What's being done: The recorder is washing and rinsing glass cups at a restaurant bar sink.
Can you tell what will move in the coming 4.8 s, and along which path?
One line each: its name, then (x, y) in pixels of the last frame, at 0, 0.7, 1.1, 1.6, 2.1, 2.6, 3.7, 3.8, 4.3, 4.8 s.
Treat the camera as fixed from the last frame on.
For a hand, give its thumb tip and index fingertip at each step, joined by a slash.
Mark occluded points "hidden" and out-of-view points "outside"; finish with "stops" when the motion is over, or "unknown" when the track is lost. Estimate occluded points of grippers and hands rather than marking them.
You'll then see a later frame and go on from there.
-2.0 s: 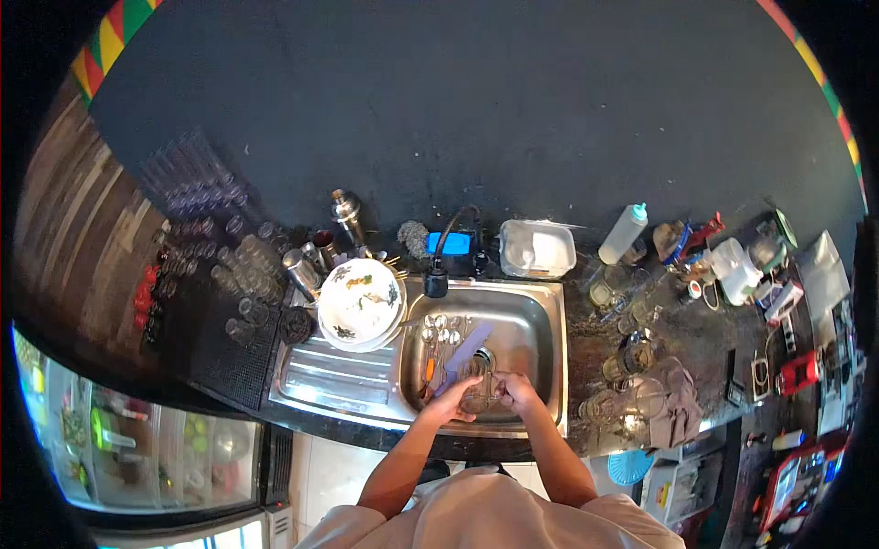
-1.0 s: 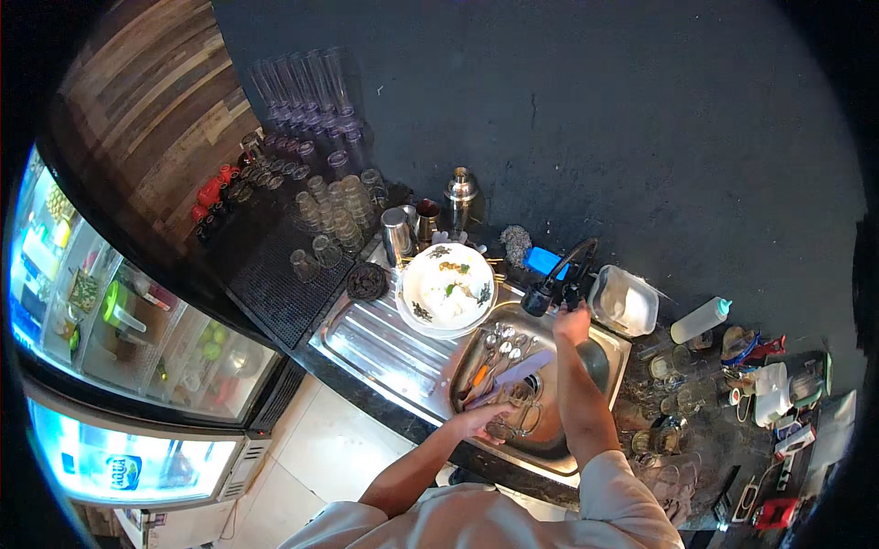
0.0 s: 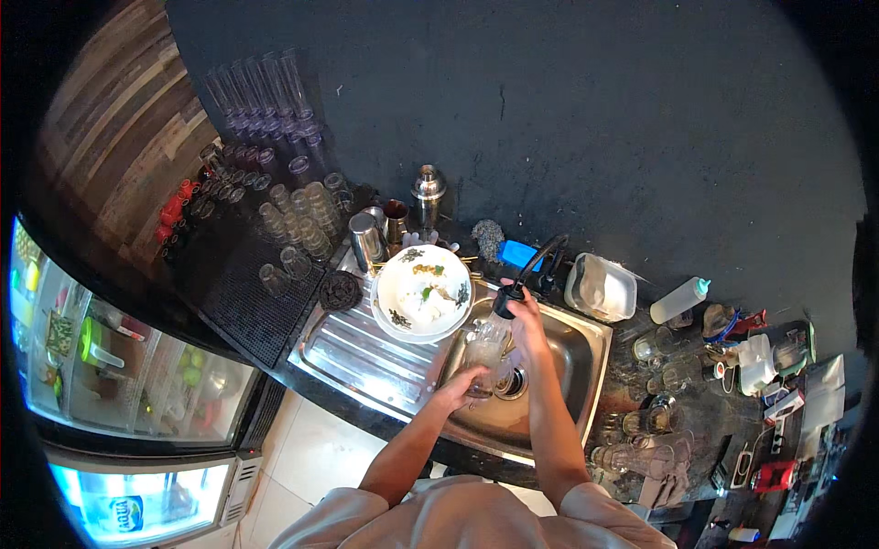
clear glass mug: (483, 379) (508, 375) (502, 375) (492, 373) (492, 371) (493, 372) (486, 348) (486, 348) (492, 357) (486, 361)
black gooseneck faucet: (533, 265) (553, 273) stops
left hand: (487, 368)/(491, 372) (504, 352)/(515, 354) (493, 347)/(505, 350) (480, 348)/(493, 354) (493, 347)/(491, 357) (477, 351)/(483, 362) (473, 351)/(483, 352) (466, 347)/(469, 356) (471, 356)/(470, 370) (446, 358)/(456, 359)
right hand: (511, 299)/(511, 287) (554, 326)/(543, 321) (526, 349)/(514, 352) (508, 358)/(499, 354) (506, 352)/(498, 350) (498, 355)/(500, 350) (490, 355)/(510, 345) (505, 346)/(510, 347) (478, 379)/(500, 346) (474, 376)/(492, 350)

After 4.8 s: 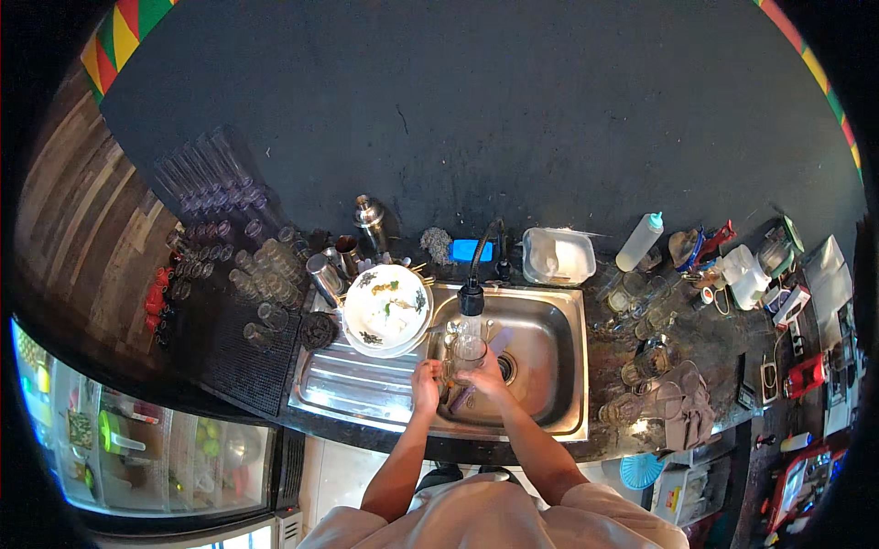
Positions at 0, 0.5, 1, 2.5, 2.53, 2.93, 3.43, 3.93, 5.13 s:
clear glass mug: (466, 357) (470, 354) (476, 378) (483, 371) (488, 371) (501, 363) (476, 365) (475, 387) (474, 388)
left hand: (427, 365)/(438, 363) (425, 367)/(435, 365) (442, 363)/(452, 365) (470, 347)/(472, 356) (474, 348)/(476, 355) (454, 349)/(456, 354) (447, 367)/(449, 375) (458, 373)/(459, 380) (466, 372)/(469, 378)
right hand: (458, 375)/(469, 346) (462, 369)/(470, 345) (476, 375)/(485, 361) (491, 362)/(490, 357) (495, 359)/(488, 358) (495, 351)/(478, 354) (489, 330)/(491, 324) (486, 279)/(500, 272) (538, 251)/(544, 252)

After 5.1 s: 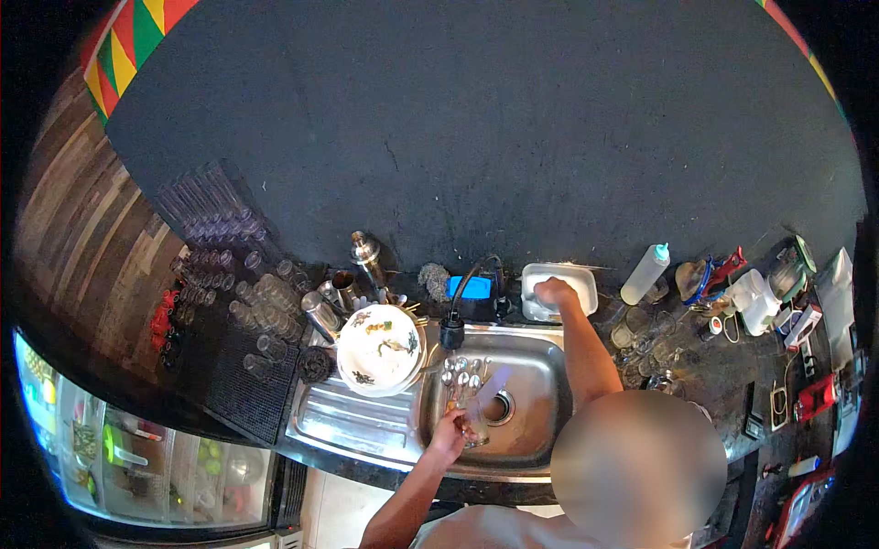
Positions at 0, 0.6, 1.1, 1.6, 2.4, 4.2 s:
clear glass mug: (471, 427) (490, 402) (494, 423) (483, 421) (504, 409) (496, 398)
gray mesh dishcloth: (547, 292) (498, 395) (508, 413) (491, 419) (509, 412) (516, 408)
left hand: (464, 411)/(467, 416) (464, 388)/(470, 401) (474, 410)/(473, 423) (469, 397)/(471, 413) (484, 401)/(490, 416) (467, 385)/(472, 402)
right hand: (544, 286)/(551, 286) (519, 406)/(517, 381) (498, 420)/(509, 406) (490, 421)/(506, 399) (520, 409)/(531, 392) (512, 409)/(526, 394)

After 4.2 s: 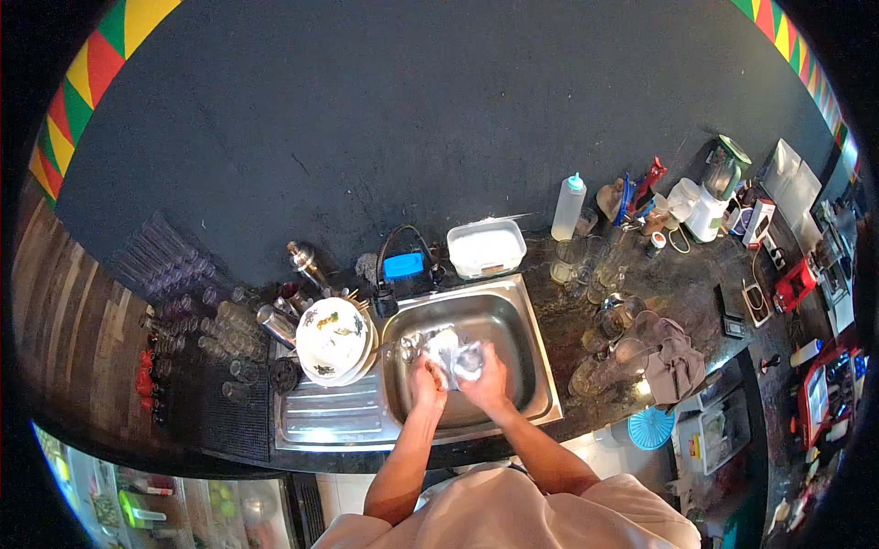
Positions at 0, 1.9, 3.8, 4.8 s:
clear glass mug: (449, 357) (447, 371) (479, 354) (478, 361)
gray mesh dishcloth: (470, 361) (465, 349) (497, 348) (514, 325)
left hand: (421, 354)/(429, 368) (427, 346)/(453, 335) (438, 357)/(455, 350) (448, 358)/(465, 348)
right hand: (467, 364)/(475, 346) (460, 367)/(469, 322) (477, 382)/(474, 363) (502, 339)/(506, 325)

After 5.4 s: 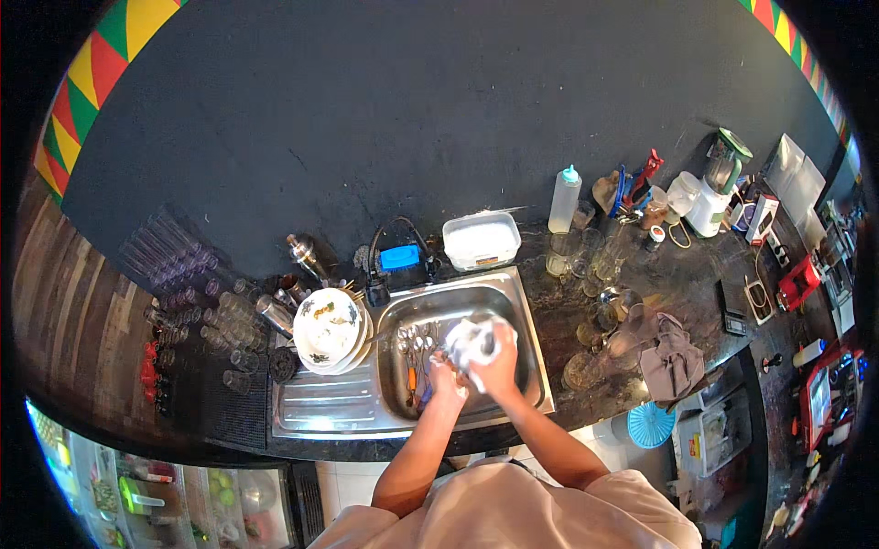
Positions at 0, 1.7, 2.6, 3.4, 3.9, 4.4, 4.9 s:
clear glass mug: (467, 347) (449, 369) (441, 362) (448, 359) (437, 365) (430, 366) (448, 340)
gray mesh dishcloth: (481, 343) (473, 359) (456, 370) (479, 342) (450, 360) (455, 349) (469, 365)
left hand: (442, 348)/(456, 338) (432, 351)/(443, 343) (419, 338)/(445, 332) (437, 343)/(445, 335) (429, 355)/(431, 341) (422, 346)/(438, 340) (434, 335)/(445, 328)
right hand: (475, 355)/(492, 327) (470, 342)/(459, 343) (442, 382)/(449, 348) (469, 345)/(485, 325) (450, 363)/(451, 351) (453, 348)/(453, 329) (477, 340)/(468, 335)

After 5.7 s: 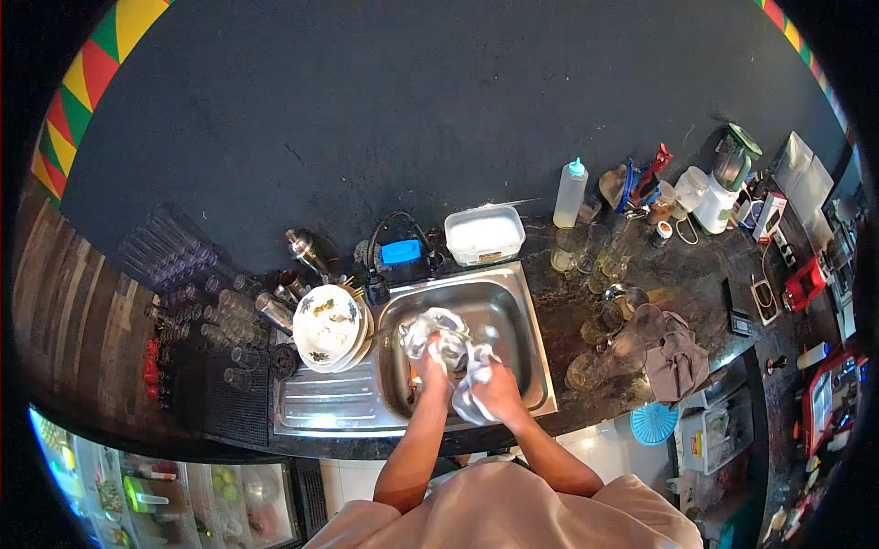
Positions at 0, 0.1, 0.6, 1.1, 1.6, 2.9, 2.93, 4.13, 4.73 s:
clear glass mug: (439, 338) (447, 340) (455, 341) (456, 346) (455, 356) (448, 361) (447, 364) (434, 343) (435, 344)
gray mesh dishcloth: (474, 384) (477, 359) (488, 363) (468, 368) (488, 365) (478, 355) (476, 358) (457, 330) (442, 338)
left hand: (437, 336)/(432, 328) (430, 335)/(436, 331) (439, 336)/(451, 329) (430, 333)/(450, 326) (434, 340)/(457, 329) (422, 339)/(453, 330) (426, 340)/(452, 333) (408, 339)/(422, 332) (418, 340)/(430, 335)
right hand: (478, 378)/(482, 360) (476, 365)/(478, 347) (489, 349)/(488, 336) (463, 366)/(464, 345) (475, 350)/(476, 330) (464, 356)/(464, 336) (463, 349)/(461, 332) (438, 341)/(454, 315) (430, 350)/(439, 328)

